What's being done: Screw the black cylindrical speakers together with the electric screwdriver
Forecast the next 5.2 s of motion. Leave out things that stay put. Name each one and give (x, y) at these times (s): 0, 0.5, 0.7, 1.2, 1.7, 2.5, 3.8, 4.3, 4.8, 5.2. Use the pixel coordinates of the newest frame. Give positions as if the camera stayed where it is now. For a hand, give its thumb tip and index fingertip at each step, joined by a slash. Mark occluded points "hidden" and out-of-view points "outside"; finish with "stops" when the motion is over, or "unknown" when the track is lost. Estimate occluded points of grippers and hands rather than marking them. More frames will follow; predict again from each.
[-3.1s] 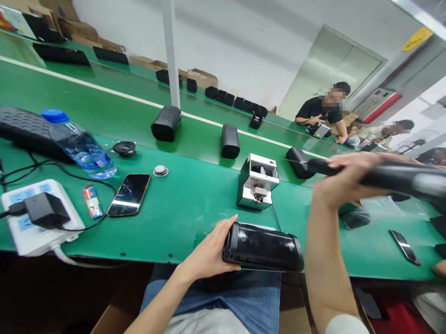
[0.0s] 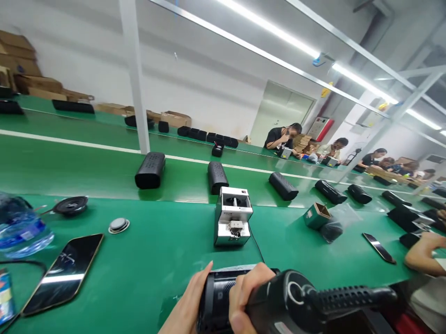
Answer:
black electric screwdriver: (279, 304) (330, 250) (303, 197) (271, 189) (266, 185) (268, 189) (348, 298) (339, 294) (342, 275) (297, 191)
black cylindrical speaker: (226, 297) (247, 300) stops
left hand: (213, 332)/(210, 265) outside/(213, 266) outside/(214, 266) outside/(214, 266) outside/(212, 266) outside/(212, 265) (214, 329)/(212, 264) unknown
right hand: (228, 318)/(238, 305) (290, 254)/(291, 233) (274, 193)/(286, 195) (250, 188)/(257, 189) (249, 187)/(255, 186) (250, 189)/(257, 189) (320, 286)/(337, 282) (295, 292)/(301, 284) (302, 299)/(305, 272) (271, 188)/(280, 191)

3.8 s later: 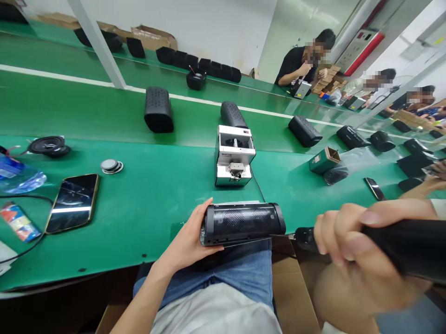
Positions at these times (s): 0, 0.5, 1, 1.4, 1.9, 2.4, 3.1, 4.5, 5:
black electric screwdriver: (383, 245) (349, 232) (374, 218) (336, 106) (306, 98) (288, 103) outside (386, 230) (373, 170)
black cylindrical speaker: (243, 224) (243, 224) (244, 225) (244, 225) (245, 224) (244, 224) (239, 224) (239, 224) (193, 180)
right hand: (340, 228)/(370, 226) (299, 229)/(305, 220) (313, 240)/(319, 212) (290, 104)/(303, 110) (262, 105)/(272, 111) (258, 111)/(265, 112) (440, 229)/outside (336, 215)/(338, 222) (385, 155)/(364, 155)

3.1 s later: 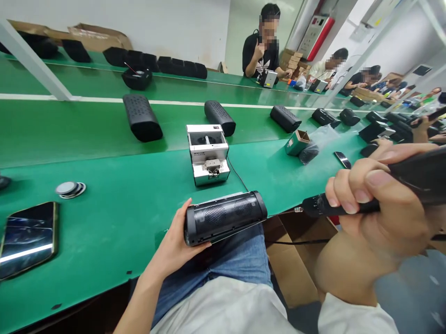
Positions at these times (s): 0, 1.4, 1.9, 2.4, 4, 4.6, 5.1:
black electric screwdriver: (390, 186) (333, 191) (321, 143) (247, 158) (241, 159) stops
black cylindrical speaker: (225, 218) (226, 219) (169, 186) (79, 136) (125, 118) stops
black cylindrical speaker: (220, 117) (220, 117) (220, 117) (220, 117) (220, 117) (239, 113) (252, 110)
right hand: (356, 179)/(392, 161) (295, 188)/(299, 194) (326, 128)/(313, 131) (243, 142)/(240, 148) (237, 142)/(236, 147) stops

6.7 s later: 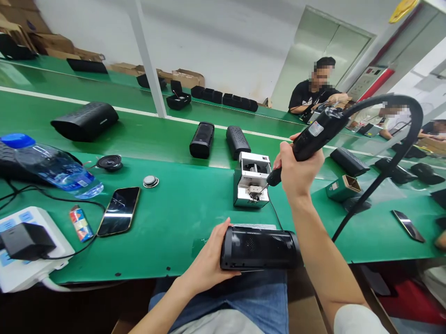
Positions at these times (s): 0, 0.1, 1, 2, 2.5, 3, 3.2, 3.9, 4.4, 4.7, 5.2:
black electric screwdriver: (310, 141) (308, 139) (311, 148) (272, 177) (268, 176) (263, 175) (333, 156) (317, 148) (305, 139) (306, 143) (318, 169)
black cylindrical speaker: (260, 249) (262, 247) (262, 246) (260, 247) (257, 240) (256, 245) (264, 247) stops
left hand: (234, 272)/(229, 219) (235, 270)/(231, 218) (239, 270)/(231, 216) (244, 276)/(234, 218) (250, 286)/(241, 224) (242, 272)/(235, 221) (236, 270)/(233, 219) stops
right hand: (282, 144)/(291, 142) (282, 142)/(291, 140) (279, 147)/(290, 148) (250, 172)/(262, 165) unknown

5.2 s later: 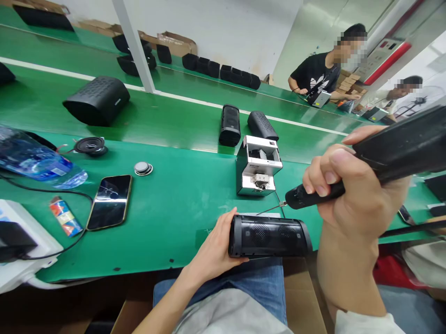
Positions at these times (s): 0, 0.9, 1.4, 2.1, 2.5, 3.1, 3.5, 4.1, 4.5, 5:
black electric screwdriver: (376, 162) (341, 190) (370, 166) (363, 134) (342, 130) (429, 171) (423, 148) (350, 122) (394, 150) (392, 176)
right hand: (329, 153)/(353, 145) (288, 189)/(305, 187) (313, 167)/(331, 156) (308, 130)/(321, 138) (302, 133)/(314, 132) (431, 146)/outside (387, 123)/(422, 117) (304, 129)/(315, 127) (346, 146)/(365, 141) (338, 172)/(358, 167)

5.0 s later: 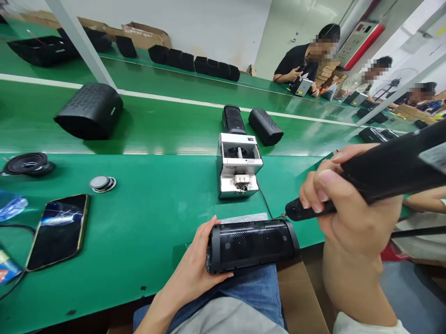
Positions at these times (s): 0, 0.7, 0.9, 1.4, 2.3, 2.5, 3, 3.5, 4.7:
black electric screwdriver: (373, 174) (343, 196) (346, 183) (316, 111) outside outside (370, 191) (370, 193) (301, 119)
left hand: (225, 267)/(216, 218) (225, 271)/(219, 223) (226, 270)/(219, 222) (225, 268)/(219, 221) (224, 265)/(217, 221) (223, 264)/(217, 220) (218, 255)/(211, 221) (218, 263)/(211, 219) (225, 269)/(218, 220)
right hand: (312, 173)/(333, 165) (292, 191)/(312, 193) (294, 186)/(310, 178) (269, 120)/(282, 118) (380, 156)/(416, 150) (390, 168)/(427, 162) (328, 180)/(336, 185) (329, 183)/(335, 189) (262, 129)/(274, 125)

